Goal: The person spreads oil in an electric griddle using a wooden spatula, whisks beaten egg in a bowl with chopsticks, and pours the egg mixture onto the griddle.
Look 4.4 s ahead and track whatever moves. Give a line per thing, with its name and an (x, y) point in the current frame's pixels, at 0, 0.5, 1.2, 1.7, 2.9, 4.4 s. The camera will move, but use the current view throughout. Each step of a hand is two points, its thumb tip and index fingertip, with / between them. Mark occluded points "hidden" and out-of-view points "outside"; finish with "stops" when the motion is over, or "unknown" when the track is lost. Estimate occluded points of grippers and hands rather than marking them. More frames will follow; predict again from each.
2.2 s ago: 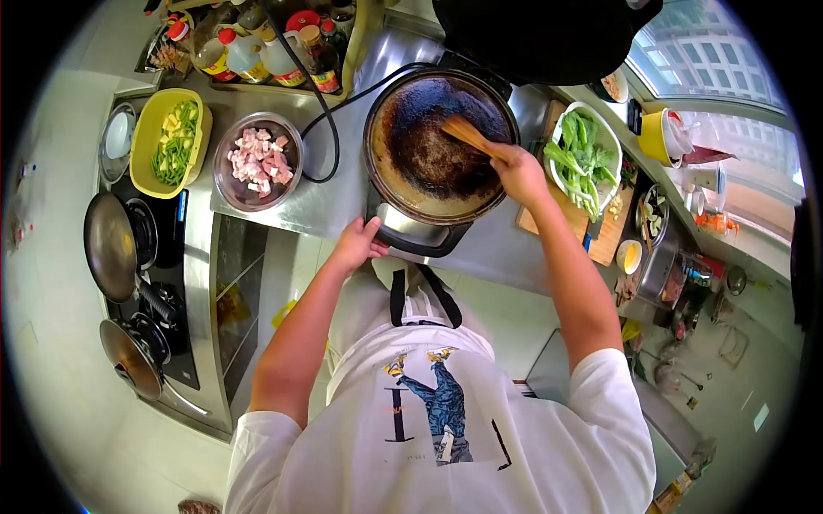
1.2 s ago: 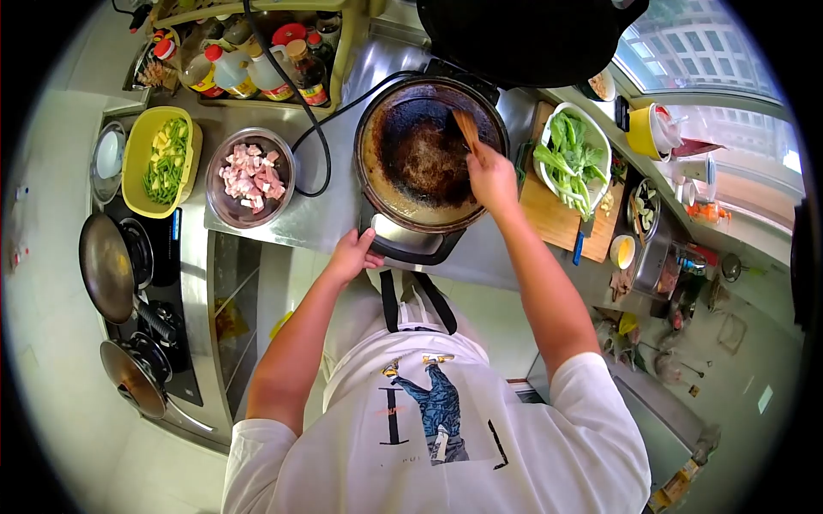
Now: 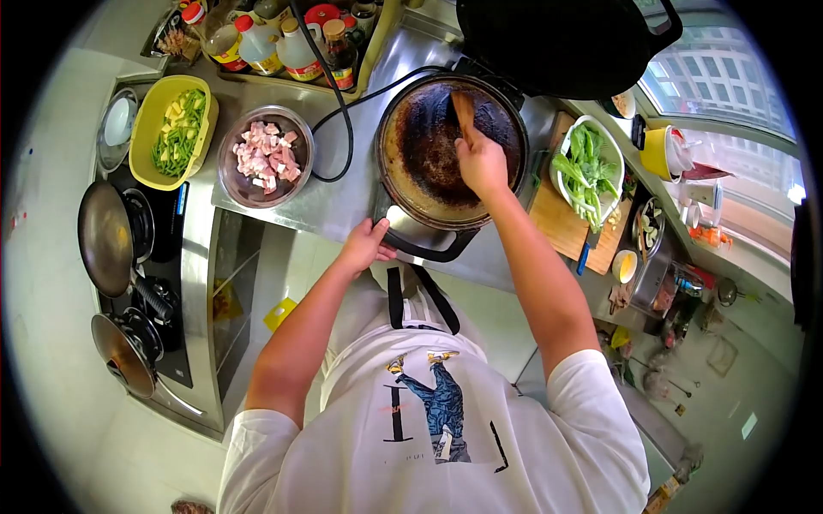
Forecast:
wooden spatula: (465, 125) (442, 188) (490, 208) (494, 200) (478, 211) (536, 203)
right hand: (459, 146)/(463, 134) (457, 221)/(455, 198) (510, 229)/(499, 211) (513, 218)/(503, 203) (478, 236)/(484, 221) (556, 219)/(546, 204)

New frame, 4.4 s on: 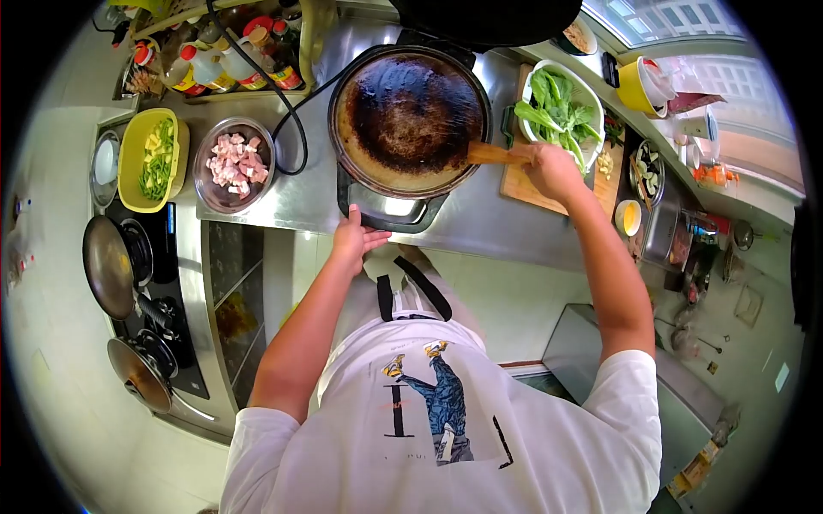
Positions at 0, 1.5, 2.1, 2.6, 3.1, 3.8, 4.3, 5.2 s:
wooden spatula: (502, 155) (441, 147) (454, 134) (454, 132) (458, 114) (467, 121) (458, 132) (242, 179)
left hand: (353, 204)/(371, 216) (341, 213)/(352, 222) (319, 239)/(326, 245) (267, 274)/(272, 275) (96, 462)/(95, 463) unknown
right hand: (528, 168)/(514, 155) (455, 162)/(454, 148) (476, 154)/(468, 150) (469, 151)/(462, 154) (467, 140)/(464, 139) (470, 137)/(466, 132) (470, 164)/(469, 163) (259, 200)/(267, 184)

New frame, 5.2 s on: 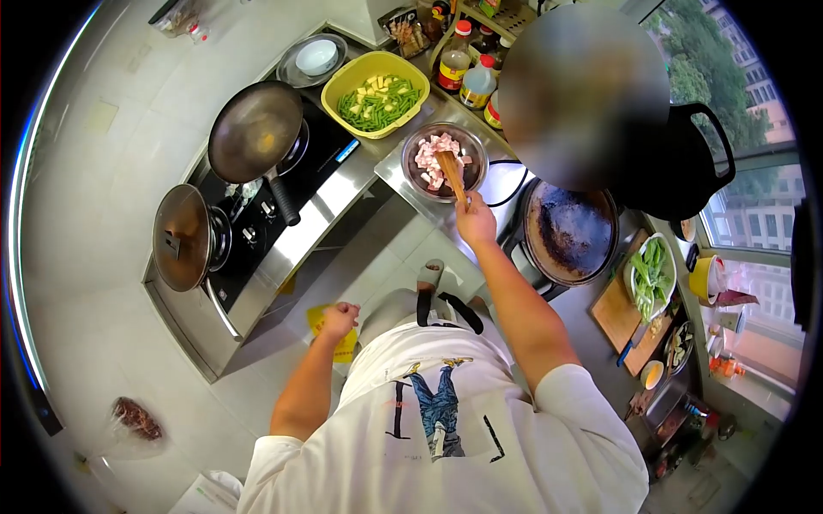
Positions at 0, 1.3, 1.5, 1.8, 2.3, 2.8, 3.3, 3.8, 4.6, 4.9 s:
small white bowl of beaten egg: (652, 374) (652, 374) (652, 374) (652, 375) (653, 381) (655, 375) (651, 373) (647, 369) (616, 341) (621, 342)
pair of wooden chopsticks: (669, 353) (669, 353) (669, 353) (669, 353) (669, 353) (669, 353) (670, 343) (686, 374) (660, 352) (662, 338)
left hand: (356, 306)/(357, 312) (489, 334)/(480, 336) (545, 355)/(536, 355) (575, 364)/(566, 362) (644, 382)/(638, 376) (654, 366)/(650, 360) (649, 364)/(643, 356) (646, 360)/(638, 353) (615, 333)/(605, 325) (625, 337)/(609, 327)
right hand: (460, 202)/(469, 197) (643, 386)/(639, 385) (646, 384)/(641, 382) (646, 383)/(644, 379) (648, 394)/(647, 386) (663, 377)/(663, 373) (669, 357)/(670, 354) (680, 379)/(677, 376) (659, 353)/(660, 352) (660, 342)/(657, 345)

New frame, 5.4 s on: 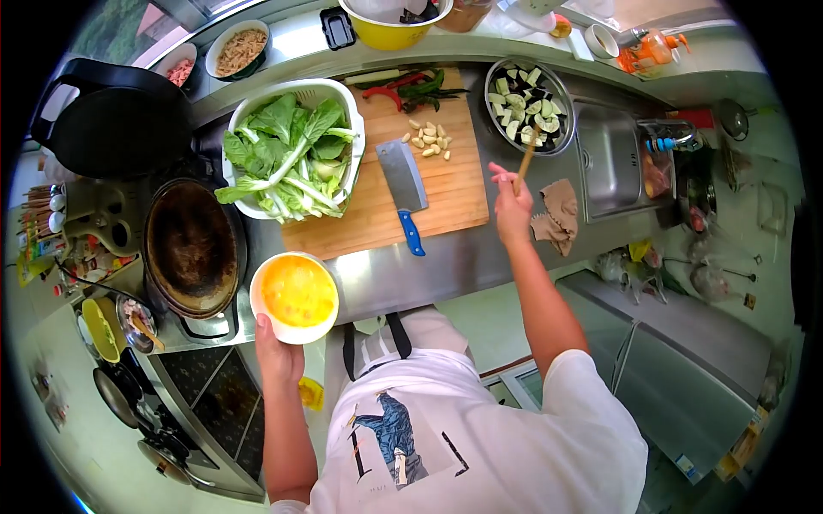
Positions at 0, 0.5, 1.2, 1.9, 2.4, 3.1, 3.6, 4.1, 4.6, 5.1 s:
small white bowl of beaten egg: (294, 297) (269, 313) (201, 361) (180, 344) (184, 330) (185, 339) (185, 344) (188, 348) (188, 350) (181, 345)
pair of wooden chopsticks: (523, 167) (396, 262) (182, 340) (190, 300) (214, 286) (214, 287) (214, 290) (211, 296) (197, 302) (181, 338)
left hand: (257, 311)/(274, 289) (233, 333)/(251, 307) (186, 376)/(195, 357) (168, 360)/(179, 343) (170, 348)/(182, 332) (170, 356)/(183, 339) (171, 362)/(183, 344) (175, 366)/(186, 349) (175, 368)/(186, 351) (167, 360)/(176, 342)
right hand: (502, 177)/(496, 180) (388, 245)/(364, 241) (187, 358)/(174, 354) (179, 304)/(181, 305) (199, 288)/(205, 286) (198, 291)/(202, 286) (199, 294)/(201, 288) (199, 303)/(203, 297) (191, 305)/(193, 308) (162, 345)/(174, 345)

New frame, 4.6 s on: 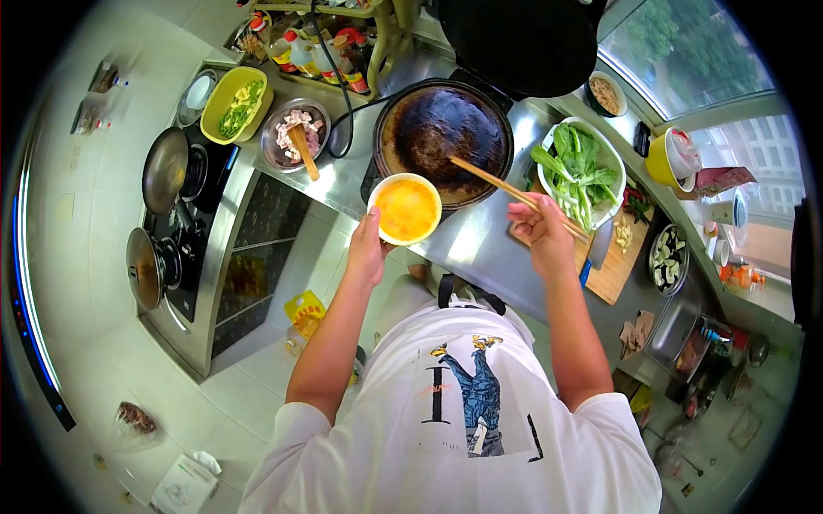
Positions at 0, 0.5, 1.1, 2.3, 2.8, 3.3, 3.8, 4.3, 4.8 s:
small white bowl of beaten egg: (404, 208) (420, 199) (420, 193) (418, 184) (420, 178) (415, 175) stops
pair of wooden chopsticks: (519, 197) (484, 201) (482, 186) (475, 187) (477, 170) (475, 180) (484, 169) stops
left hand: (372, 208)/(390, 206) (389, 195)/(403, 191) (387, 189)/(401, 186) (385, 181)/(401, 178) (389, 175)/(403, 174) (384, 174)/(399, 174) stops
right hand: (543, 198)/(524, 198) (480, 189)/(474, 199) (480, 180)/(475, 195) (470, 174)/(467, 186) (469, 169)/(466, 177) (473, 170)/(469, 179) (480, 162)/(471, 173) stops

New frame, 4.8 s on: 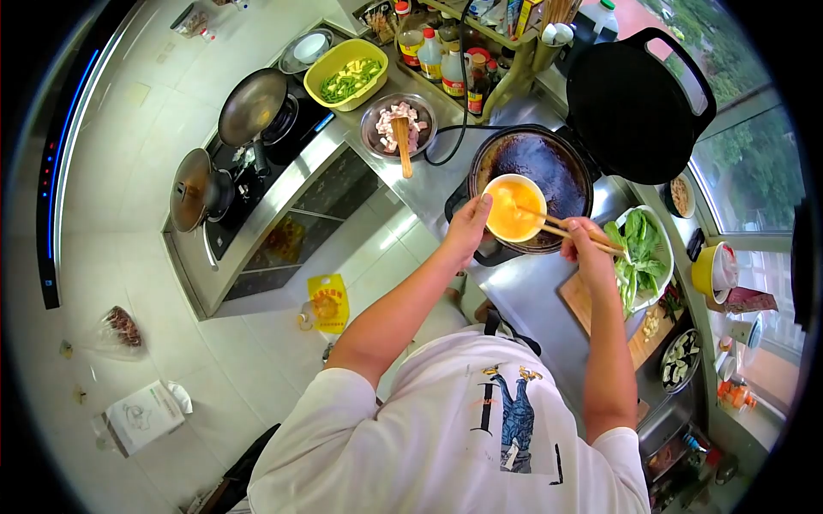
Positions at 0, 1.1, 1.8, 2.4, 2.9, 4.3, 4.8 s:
small white bowl of beaten egg: (513, 208) (514, 205) (513, 212) (513, 213) (511, 212) (486, 221) (485, 223)
pair of wooden chopsticks: (570, 229) (577, 233) (574, 241) (579, 246) (588, 257) (560, 270) (559, 269)
left hand: (486, 196)/(497, 198) (489, 190)/(499, 194) (487, 199)/(495, 201) (485, 198)/(496, 203) (481, 196)/(493, 201) (458, 207)/(473, 211) (455, 210)/(471, 214)
right hand: (577, 221)/(566, 225) (579, 220)/(571, 227) (574, 236)/(565, 242) (578, 237)/(568, 243) (594, 252)/(583, 253) (575, 269)/(559, 270) (574, 266)/(559, 268)

